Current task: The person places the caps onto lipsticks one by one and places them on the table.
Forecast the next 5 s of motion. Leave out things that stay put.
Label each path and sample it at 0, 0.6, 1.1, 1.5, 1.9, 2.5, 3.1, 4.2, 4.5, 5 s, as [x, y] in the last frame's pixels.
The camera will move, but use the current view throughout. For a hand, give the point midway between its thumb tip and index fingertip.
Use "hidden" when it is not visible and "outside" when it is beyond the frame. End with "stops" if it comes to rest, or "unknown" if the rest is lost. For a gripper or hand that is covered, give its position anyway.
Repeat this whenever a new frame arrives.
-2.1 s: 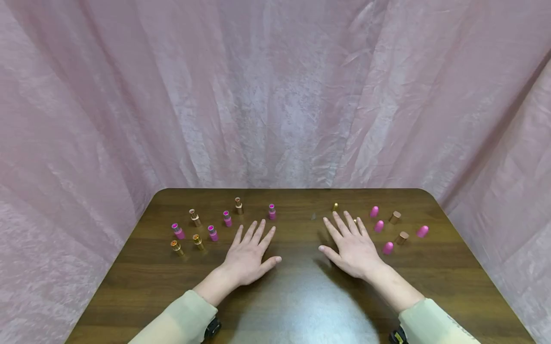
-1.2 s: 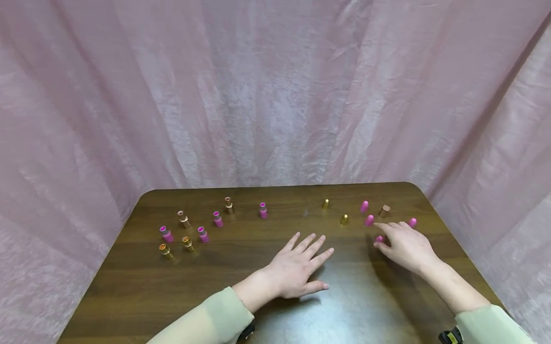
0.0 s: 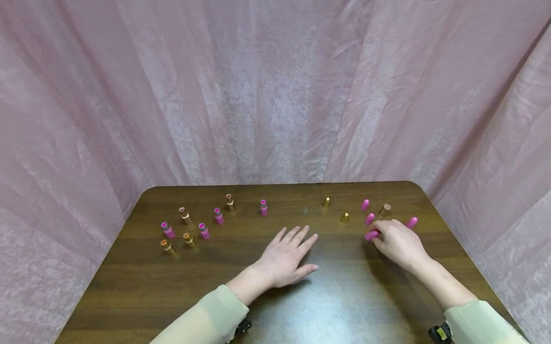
pink lipstick cap: [372, 235] [347, 229] [327, 230] [326, 232] [326, 232] [328, 225] [326, 224] [302, 224] [301, 225] [296, 226]
pink lipstick tube: [264, 207] [264, 207] [264, 206] [264, 207] [266, 208] [269, 222] [268, 228] [280, 224] stops
left hand: [314, 249] [263, 208] [260, 208] [262, 208] [264, 210] [265, 224] [266, 228] [277, 226] stops
right hand: [368, 235] [343, 230] [324, 230] [322, 233] [322, 231] [324, 225] [322, 225] [298, 225] [296, 225] [292, 226]

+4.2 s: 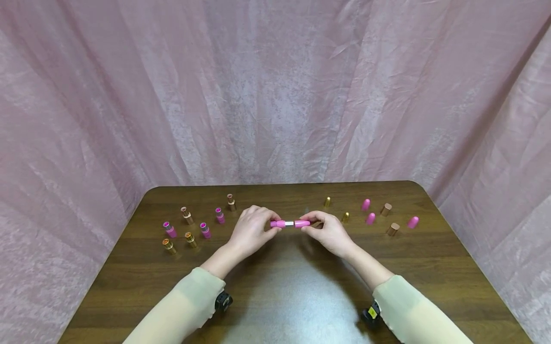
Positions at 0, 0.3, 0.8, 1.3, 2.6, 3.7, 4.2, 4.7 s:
pink lipstick cap: [302, 224] [301, 224] [296, 225] [296, 226] [295, 225] [296, 199] stops
pink lipstick tube: [281, 224] [280, 224] [282, 225] [282, 226] [285, 231] [295, 206] stops
left hand: [278, 225] [278, 225] [282, 227] [283, 227] [286, 230] [293, 204] stops
right hand: [298, 224] [297, 224] [293, 225] [292, 226] [291, 224] [317, 235] [316, 237] [335, 223]

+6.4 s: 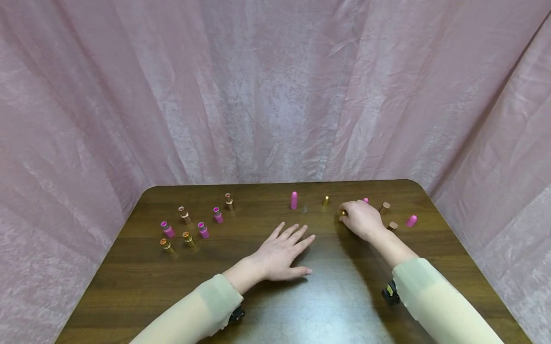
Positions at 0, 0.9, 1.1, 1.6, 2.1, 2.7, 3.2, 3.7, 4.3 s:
gold lipstick cap: [343, 213] [323, 228] [314, 232] [292, 237] [281, 241] [285, 241] [290, 242] [300, 237] [309, 234]
gold lipstick tube: [167, 246] [167, 246] [167, 246] [167, 246] [167, 246] [168, 245] [161, 245] [198, 236] [254, 237]
left hand: [310, 252] [266, 242] [240, 234] [160, 234] [164, 247] [168, 248] [163, 246] [196, 239] [249, 239]
right hand: [337, 215] [318, 228] [310, 232] [291, 237] [278, 242] [282, 243] [287, 242] [296, 238] [306, 235]

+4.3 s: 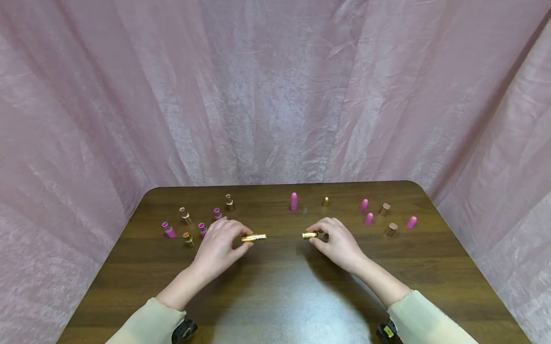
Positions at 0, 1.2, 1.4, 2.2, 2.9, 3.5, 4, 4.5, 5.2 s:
gold lipstick cap: [309, 235] [301, 238] [299, 239] [297, 240] [295, 240] [283, 222] [279, 203] [280, 199] [279, 197]
gold lipstick tube: [254, 238] [281, 239] [281, 240] [284, 240] [284, 242] [278, 227] [279, 210] stops
left hand: [249, 239] [276, 241] [277, 241] [283, 241] [282, 243] [277, 229] [277, 209] [278, 204] [275, 187]
right hand: [306, 236] [297, 239] [296, 240] [293, 241] [291, 240] [299, 233] [306, 236] unknown

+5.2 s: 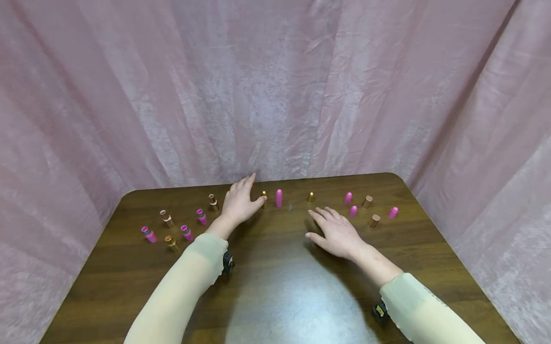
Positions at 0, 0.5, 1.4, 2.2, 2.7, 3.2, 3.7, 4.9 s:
gold lipstick cap: [311, 197] [311, 197] [310, 197] [310, 196] [310, 199] [306, 213] [282, 232] [247, 245]
left hand: [258, 185] [274, 203] [305, 236] unknown
right hand: [305, 222] [311, 205] [307, 195] [307, 196] [307, 200] [303, 210] [279, 231] [246, 244]

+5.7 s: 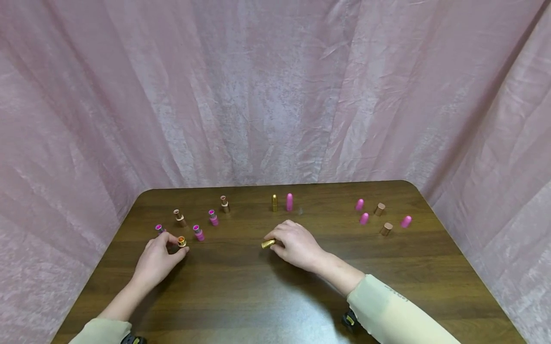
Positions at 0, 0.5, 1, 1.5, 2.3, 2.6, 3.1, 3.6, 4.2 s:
gold lipstick cap: [268, 244] [289, 236] [303, 232] [306, 234] [295, 239] [294, 239] [290, 241] stops
gold lipstick tube: [182, 243] [209, 241] [239, 238] [267, 238] [276, 239] [276, 240] stops
left hand: [183, 245] [205, 245] [235, 240] [262, 239] [272, 241] [272, 242] [276, 242] stops
right hand: [266, 243] [286, 236] [300, 232] [303, 234] [292, 240] [291, 240] [287, 241] stops

